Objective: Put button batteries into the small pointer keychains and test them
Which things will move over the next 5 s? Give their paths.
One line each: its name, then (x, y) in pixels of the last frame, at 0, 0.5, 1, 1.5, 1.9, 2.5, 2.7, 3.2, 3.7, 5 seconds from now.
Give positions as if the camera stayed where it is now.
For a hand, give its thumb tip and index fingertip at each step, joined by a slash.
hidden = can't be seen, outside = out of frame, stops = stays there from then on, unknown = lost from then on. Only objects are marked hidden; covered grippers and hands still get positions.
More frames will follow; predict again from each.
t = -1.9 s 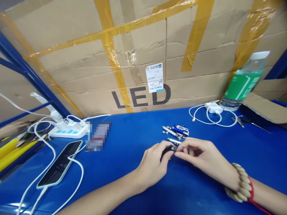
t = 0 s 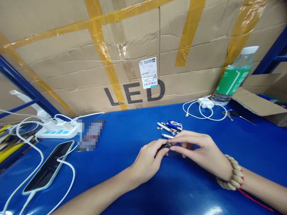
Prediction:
black pointer keychain body: (162, 147) (163, 146) (164, 145) (165, 147) (163, 145) (168, 152) (168, 153) (164, 145) (163, 144) (162, 149)
small metal pointer end cap: (169, 145) (169, 143) (170, 145) (171, 141) (171, 144) (174, 152) (174, 152) (170, 144) (169, 143) (170, 148)
left hand: (167, 147)/(173, 146) (167, 147)/(171, 151) (166, 146)/(172, 146) (163, 143)/(171, 144) (166, 146)/(172, 144) (171, 153)/(178, 151) (170, 154)/(178, 150) (163, 145)/(171, 142) (162, 144)/(170, 142) (165, 149)/(167, 152)
right hand: (173, 148)/(167, 143) (172, 146)/(167, 141) (171, 146)/(168, 143) (173, 140)/(168, 137) (172, 142)/(167, 137) (172, 155)/(175, 150) (171, 155)/(174, 150) (173, 146)/(172, 143) (176, 146)/(173, 145) (169, 147)/(177, 153)

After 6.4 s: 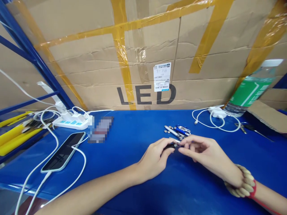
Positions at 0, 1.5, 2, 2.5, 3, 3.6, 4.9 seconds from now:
black pointer keychain body: (170, 146) (173, 151) (174, 153) (174, 153) (173, 150) (171, 146) (172, 152)
small metal pointer end cap: (177, 146) (178, 151) (179, 154) (179, 154) (178, 149) (177, 146) (178, 153)
left hand: (173, 148)/(180, 145) (172, 152)/(180, 154) (175, 155)/(184, 154) (176, 156)/(186, 153) (174, 152)/(183, 150) (171, 148)/(177, 150) (173, 153)/(178, 152)
right hand: (178, 149)/(179, 146) (178, 151)/(180, 153) (178, 153)/(181, 156) (177, 152)/(183, 158) (176, 150)/(184, 158) (179, 149)/(177, 147) (177, 151)/(183, 158)

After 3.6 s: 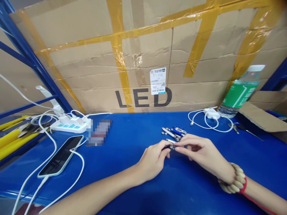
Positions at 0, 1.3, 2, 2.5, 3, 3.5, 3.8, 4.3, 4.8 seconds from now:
black pointer keychain body: (167, 147) (168, 152) (167, 151) (167, 151) (169, 150) (164, 145) (161, 143) (158, 142) (158, 143)
small metal pointer end cap: (173, 146) (175, 153) (174, 152) (175, 151) (175, 150) (175, 142) hidden hidden hidden
silver button battery: hidden hidden hidden hidden hidden hidden (193, 161) (208, 192) (199, 182)
left hand: (168, 148)/(174, 151) (170, 153)/(174, 153) (171, 153)/(174, 151) (172, 153)/(177, 147) (171, 151)/(178, 147) (168, 145)/(171, 147) (165, 142)/(168, 143) (163, 140)/(162, 139) (164, 141)/(163, 140)
right hand: (175, 149)/(173, 147) (174, 152)/(180, 158) (174, 151)/(183, 156) (174, 151)/(181, 154) (174, 149)/(179, 152) (179, 142)/(174, 137) (181, 140)/(178, 139) (190, 170)/(183, 158) (198, 197)/(194, 189)

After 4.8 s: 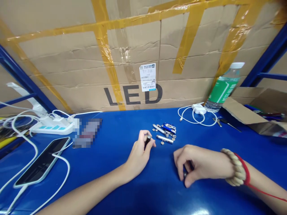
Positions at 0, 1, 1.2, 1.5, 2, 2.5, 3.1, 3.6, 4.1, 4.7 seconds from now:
black pointer keychain body: (147, 141) (149, 143) (150, 143) (155, 147) (154, 149) (151, 144) (153, 145) (153, 148) (151, 142) (151, 144)
small metal pointer end cap: hidden (180, 158) (180, 158) hidden hidden hidden hidden hidden (180, 157) (171, 146)
silver button battery: (185, 175) (176, 149) (172, 148) (163, 147) (161, 148) (157, 141) (159, 144) (160, 147) (156, 139) (158, 141)
left hand: (153, 138)/(152, 138) (157, 142)/(157, 140) (158, 144)/(158, 144) (164, 152)/(163, 148) (163, 152)/(164, 148) (158, 145)/(159, 142) (160, 147)/(161, 144) (163, 151)/(165, 146) (157, 142)/(160, 139) (157, 144)/(161, 142)
right hand: (183, 190)/(180, 183) (175, 152)/(173, 151) (173, 148)/(172, 149) (167, 149)/(163, 146) (166, 151)/(161, 149) (165, 147)/(162, 144) (164, 150)/(161, 151) (165, 149)/(160, 149) (173, 161)/(172, 152) (170, 147)/(165, 148)

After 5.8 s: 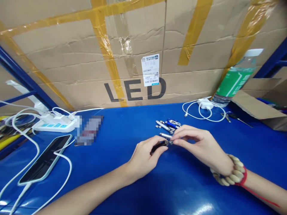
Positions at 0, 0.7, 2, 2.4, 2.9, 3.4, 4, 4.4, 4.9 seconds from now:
black pointer keychain body: (159, 146) (162, 148) (165, 150) (159, 144) (162, 150) (162, 150) (164, 150) (163, 147) (161, 146)
small metal pointer end cap: (171, 142) (171, 146) (169, 150) (167, 143) (171, 150) (170, 151) (170, 150) (169, 147) (169, 145)
left hand: (166, 146)/(169, 146) (168, 148)/(172, 147) (165, 150)/(174, 149) (162, 144)/(167, 142) (167, 152)/(169, 153) (166, 151)/(168, 153) (167, 151)/(172, 148) (166, 147)/(173, 145) (165, 147)/(167, 148)
right hand: (171, 140)/(171, 142) (169, 144)/(171, 146) (166, 154)/(174, 164) (173, 146)/(168, 143) (170, 149)/(173, 152) (170, 149)/(172, 151) (168, 152)/(173, 153) (167, 148)/(173, 149) (172, 144)/(170, 146)

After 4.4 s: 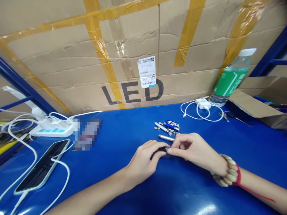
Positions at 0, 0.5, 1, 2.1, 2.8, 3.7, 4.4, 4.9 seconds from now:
left hand: (164, 150)/(171, 148) (163, 150)/(166, 150) (165, 155)/(165, 160) (164, 152)/(169, 151) (163, 153)/(166, 158) (163, 151)/(169, 152) (163, 150)/(167, 156) (165, 154)/(170, 156)
right hand: (165, 151)/(171, 152) (170, 147)/(168, 149) (168, 152)/(170, 157) (170, 149)/(167, 151) (168, 155)/(171, 157) (165, 147)/(171, 157) (176, 149)/(165, 150) (176, 150)/(166, 152)

